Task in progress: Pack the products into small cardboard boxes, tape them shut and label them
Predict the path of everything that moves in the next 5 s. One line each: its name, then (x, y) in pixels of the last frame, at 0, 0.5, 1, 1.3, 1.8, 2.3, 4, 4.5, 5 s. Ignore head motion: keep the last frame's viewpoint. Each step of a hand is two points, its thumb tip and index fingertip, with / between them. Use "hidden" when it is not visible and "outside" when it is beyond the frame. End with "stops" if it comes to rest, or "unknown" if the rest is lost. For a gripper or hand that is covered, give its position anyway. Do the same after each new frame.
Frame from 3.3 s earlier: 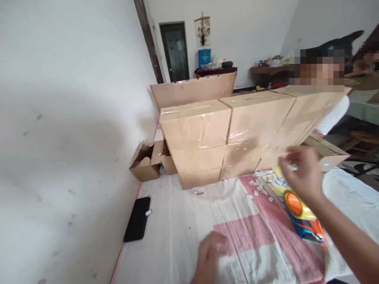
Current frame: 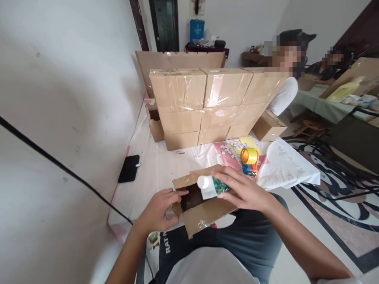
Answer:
small cardboard box: (203, 203) (199, 197) (199, 192) (203, 193) (203, 191) (202, 186) hidden hidden (203, 177)
green drink carton with white cap: (214, 186) (191, 191) (194, 183) (194, 186) (191, 184) (195, 175) hidden hidden hidden
tape dispenser with yellow tape: (249, 160) (249, 160) (249, 160) (249, 160) (249, 160) (249, 160) (248, 156) (247, 162) (250, 191)
left hand: (171, 216)/(178, 209) (168, 206)/(179, 201) (171, 199)/(180, 195) (171, 200)/(180, 194) (173, 198)/(182, 193) (175, 197)/(183, 194) unknown
right hand: (220, 195)/(210, 175) (199, 196)/(186, 185) (199, 190)/(191, 180) (190, 197)/(185, 184) (198, 189)/(192, 185) (204, 170)/(197, 164) (243, 157)/(250, 149) (249, 157)/(252, 159) (260, 191)/(256, 181)

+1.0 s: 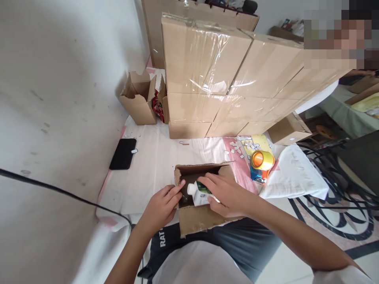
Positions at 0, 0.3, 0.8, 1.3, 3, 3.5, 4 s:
small cardboard box: (205, 199) (211, 202) (211, 199) (210, 196) hidden hidden (207, 178)
green drink carton with white cap: (203, 192) (200, 192) (195, 184) (205, 183) hidden hidden hidden
tape dispenser with yellow tape: (261, 165) (261, 165) (261, 165) (261, 165) (260, 160) (257, 166) (259, 204)
right hand: (208, 201)/(198, 185) (194, 205)/(188, 185) (201, 192)/(196, 186) (219, 179)/(209, 168) (259, 163)/(269, 155) (265, 163)/(266, 165) (286, 218)/(278, 202)

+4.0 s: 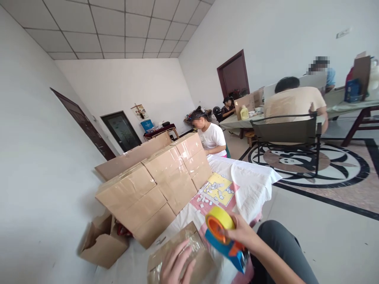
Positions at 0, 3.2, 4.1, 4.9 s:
tape dispenser with yellow tape: (225, 237) (234, 221) (217, 203) (217, 203)
left hand: (190, 260)/(192, 248) outside (195, 258)/(180, 245) (189, 273)/(183, 251)
right hand: (220, 233)/(217, 224) (227, 190)/(227, 199) (195, 246)/(195, 250) (183, 242)/(186, 240)

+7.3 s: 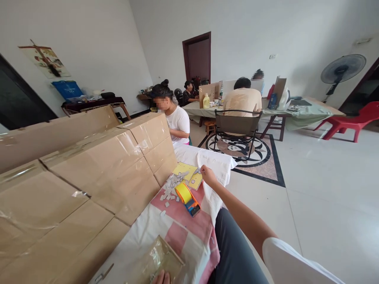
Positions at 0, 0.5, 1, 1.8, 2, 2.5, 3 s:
small cardboard box: hidden hidden (183, 237) (207, 230) (207, 230) (207, 230) outside
yellow label sheet: (192, 177) (195, 180) (202, 183) (209, 182) stops
small white label sticker: hidden hidden hidden hidden (220, 184) (216, 194) (178, 246)
right hand: (203, 171)/(200, 172) (204, 175)/(203, 176) (211, 178)/(208, 178) (219, 185)/(216, 182) (221, 185)/(221, 181) (219, 194)/(218, 191) (177, 246)/(173, 238)

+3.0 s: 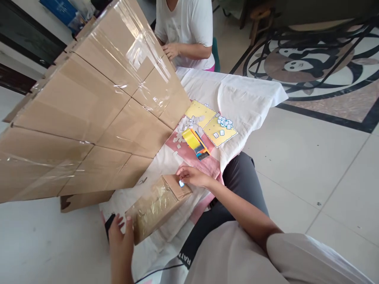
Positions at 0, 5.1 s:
small cardboard box: (158, 207) (240, 83)
right hand: (180, 184)/(177, 177) (244, 92)/(275, 66)

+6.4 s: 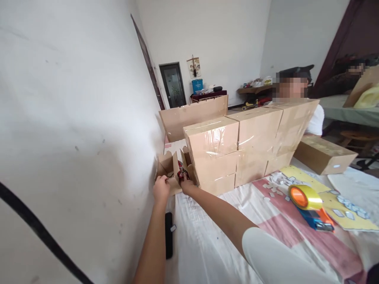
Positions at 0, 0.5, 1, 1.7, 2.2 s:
small cardboard box: (168, 173) (171, 228) (276, 264) (285, 282) outside
red snack bag: (182, 174) (211, 212) (339, 202) (277, 268) (277, 268)
left hand: (167, 181)/(168, 180) (157, 234)/(158, 233) (226, 263)/(219, 269) (233, 273)/(209, 243) (234, 260)/(229, 254)
right hand: (183, 189)/(180, 179) (218, 213)/(215, 210) outside (315, 229)/(307, 210) (340, 244)/(316, 241)

